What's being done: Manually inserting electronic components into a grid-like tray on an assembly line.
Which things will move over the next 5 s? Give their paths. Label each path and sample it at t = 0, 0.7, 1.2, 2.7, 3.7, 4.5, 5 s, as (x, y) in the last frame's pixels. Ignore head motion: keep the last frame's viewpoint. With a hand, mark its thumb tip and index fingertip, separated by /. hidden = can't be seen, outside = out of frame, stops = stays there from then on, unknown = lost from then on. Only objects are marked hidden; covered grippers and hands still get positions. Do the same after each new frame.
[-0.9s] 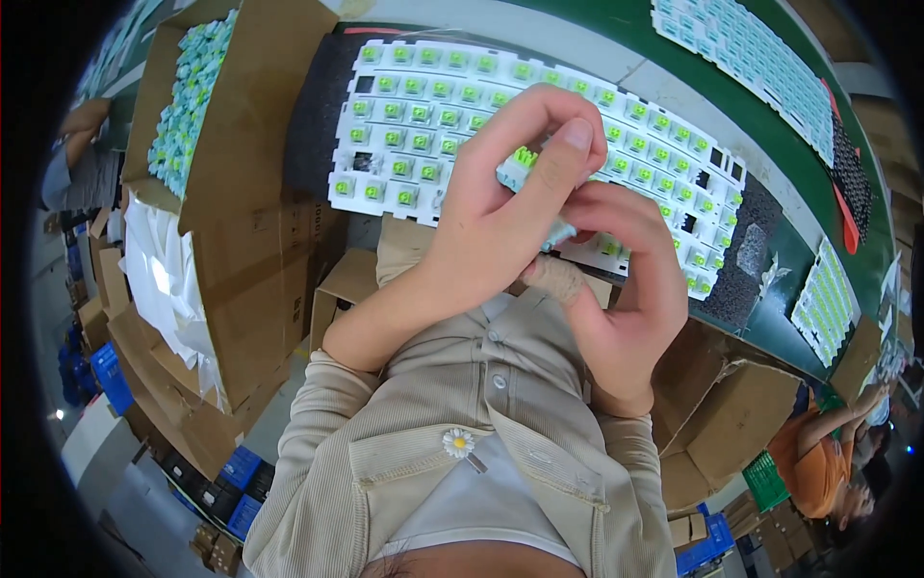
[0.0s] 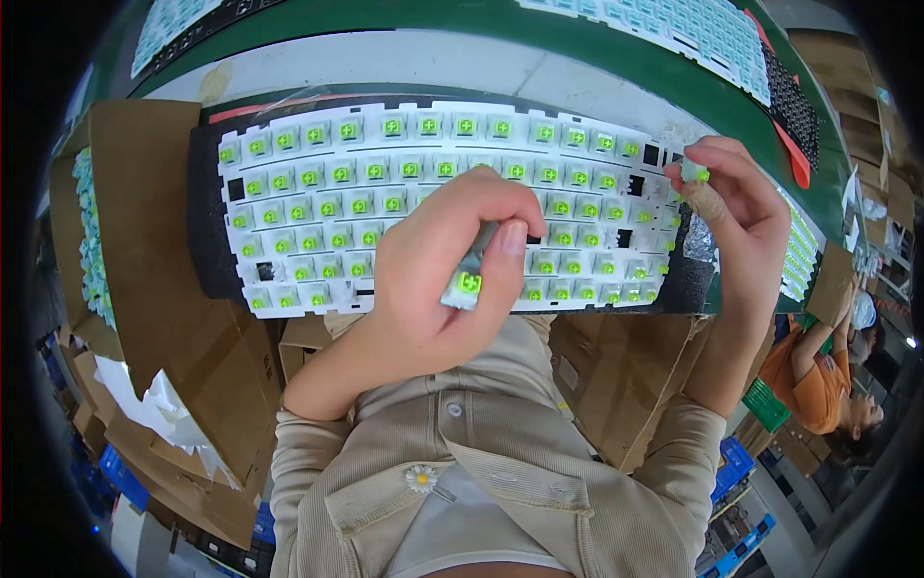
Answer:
handful of blue-green keyboard switches: (481, 246) hidden hidden hidden (460, 264) (457, 274) (455, 275)
blue switch with green stem: (694, 172) (655, 154) (657, 157) hidden (664, 160) stops
blue switch with green stem: (463, 288) (477, 318) (482, 321) (551, 276) (693, 233) (639, 192) (646, 190)
left hand: (512, 231)/(529, 224) (531, 252)/(554, 243) (533, 255)/(560, 242) (583, 239)/(596, 212) (494, 209)/(516, 199) (493, 219)/(513, 205) (493, 218)/(511, 208)
right hand: (682, 199)/(687, 161) (664, 170)/(668, 151) (671, 173)/(672, 156) (664, 214)/(679, 166) (688, 259)/(690, 214) (675, 211)/(663, 185) (673, 215)/(663, 183)

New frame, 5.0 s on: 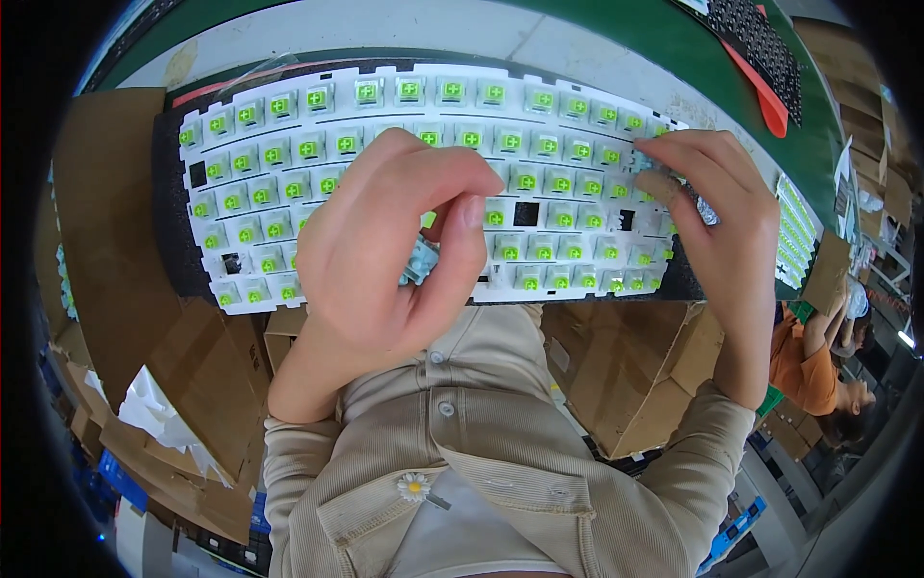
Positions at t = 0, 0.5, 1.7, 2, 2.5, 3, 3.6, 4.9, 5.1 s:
handful of blue-green keyboard switches: (420, 256) (414, 261) (425, 262) (420, 264) (415, 267) (433, 253) (484, 292) (419, 276) (426, 272)
blue switch with green stem: (640, 160) (701, 175) (650, 157) (643, 163) (632, 163) (643, 163) stops
blue switch with green stem: hidden hidden hidden hidden hidden hidden (516, 240) (677, 223) (672, 215)
left hand: (464, 188)/(482, 174) (458, 190)/(480, 177) (467, 193)/(487, 178) (463, 198)/(483, 181) (449, 208)/(468, 183) (484, 202)/(509, 163) (491, 173)/(583, 114) (481, 209)/(532, 184) (485, 205)/(535, 181)
right hand: (669, 188)/(658, 154) (702, 208)/(701, 164) (672, 183)/(675, 153) (668, 187)/(667, 161) (648, 174)/(661, 118) (675, 189)/(685, 140) (580, 249)/(568, 201) (674, 247)/(679, 208) (663, 238)/(677, 198)

